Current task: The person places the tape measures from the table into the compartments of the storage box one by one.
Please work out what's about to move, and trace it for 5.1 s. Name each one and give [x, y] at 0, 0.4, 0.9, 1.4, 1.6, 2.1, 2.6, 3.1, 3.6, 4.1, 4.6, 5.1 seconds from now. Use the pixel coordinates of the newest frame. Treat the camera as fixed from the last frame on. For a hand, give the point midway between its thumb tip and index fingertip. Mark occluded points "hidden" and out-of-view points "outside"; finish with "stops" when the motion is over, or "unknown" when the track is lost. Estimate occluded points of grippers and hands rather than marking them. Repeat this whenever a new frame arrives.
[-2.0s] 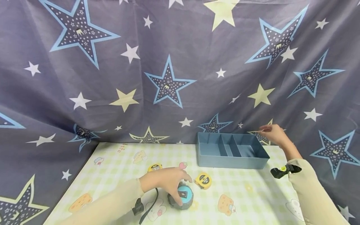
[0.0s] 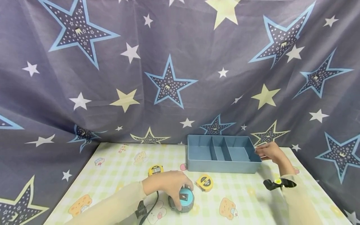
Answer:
blue storage box with compartments: [223, 154] [212, 155] [202, 157] stops
teal and grey tape measure: [184, 199] [184, 199] [184, 199] [184, 199] [184, 199] [184, 199] [183, 199] [183, 197] [185, 189] [184, 177] [182, 162] [182, 147]
left hand: [182, 198] [182, 198] [183, 198] [183, 198] [183, 198] [183, 199] [183, 199] [182, 197] [183, 189] [182, 178] [181, 163] [180, 147]
right hand: [250, 150] [241, 152] [232, 153] [228, 154] stops

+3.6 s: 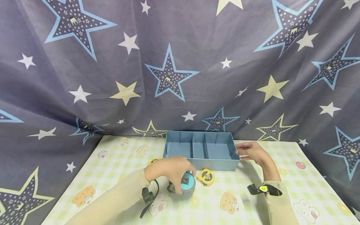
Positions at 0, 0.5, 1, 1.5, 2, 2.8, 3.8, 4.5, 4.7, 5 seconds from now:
teal and grey tape measure: [185, 184] [185, 171] [183, 157] [182, 142] [181, 131] [182, 116] [184, 125] [186, 132] stops
left hand: [183, 184] [182, 173] [181, 158] [180, 142] [180, 131] [180, 117] [182, 125] [184, 131] [183, 134] [183, 135]

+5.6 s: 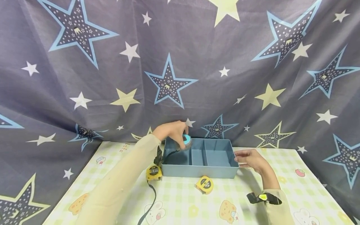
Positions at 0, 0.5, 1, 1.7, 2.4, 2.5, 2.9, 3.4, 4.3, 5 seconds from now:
teal and grey tape measure: [184, 141] [184, 143] [184, 143] [182, 146] [182, 150] [182, 150] [182, 152] [183, 153] [183, 156] [183, 156]
left hand: [182, 140] [181, 143] [181, 142] [177, 145] [177, 148] [177, 148] [178, 150] [178, 151] [179, 155] [180, 154]

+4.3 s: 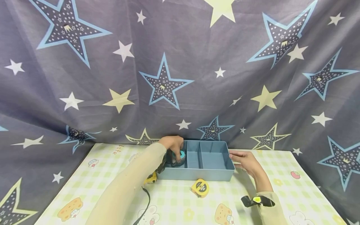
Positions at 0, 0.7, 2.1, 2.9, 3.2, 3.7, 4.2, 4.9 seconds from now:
left hand: [175, 157] [175, 156] [176, 155] [189, 153] [196, 162] [203, 177] [204, 188] [202, 191]

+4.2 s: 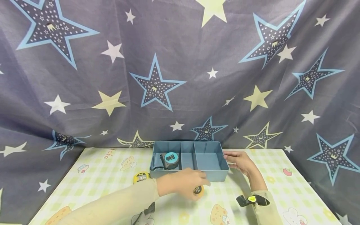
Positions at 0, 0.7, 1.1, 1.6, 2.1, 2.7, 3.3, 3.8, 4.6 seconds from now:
left hand: [199, 190] [197, 193] [197, 191] [196, 191] [198, 189] [195, 191] [194, 194] [193, 196] [192, 198]

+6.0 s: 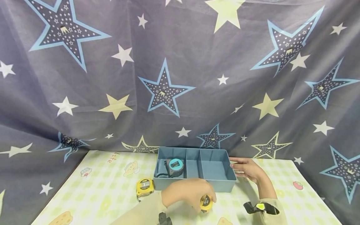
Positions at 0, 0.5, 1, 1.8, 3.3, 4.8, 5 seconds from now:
small round yellow tape measure: [205, 202] [203, 191] [198, 172] [200, 152] [199, 155] [196, 160] [196, 160]
left hand: [202, 205] [200, 194] [196, 176] [198, 154] [197, 156] [193, 160] [193, 161]

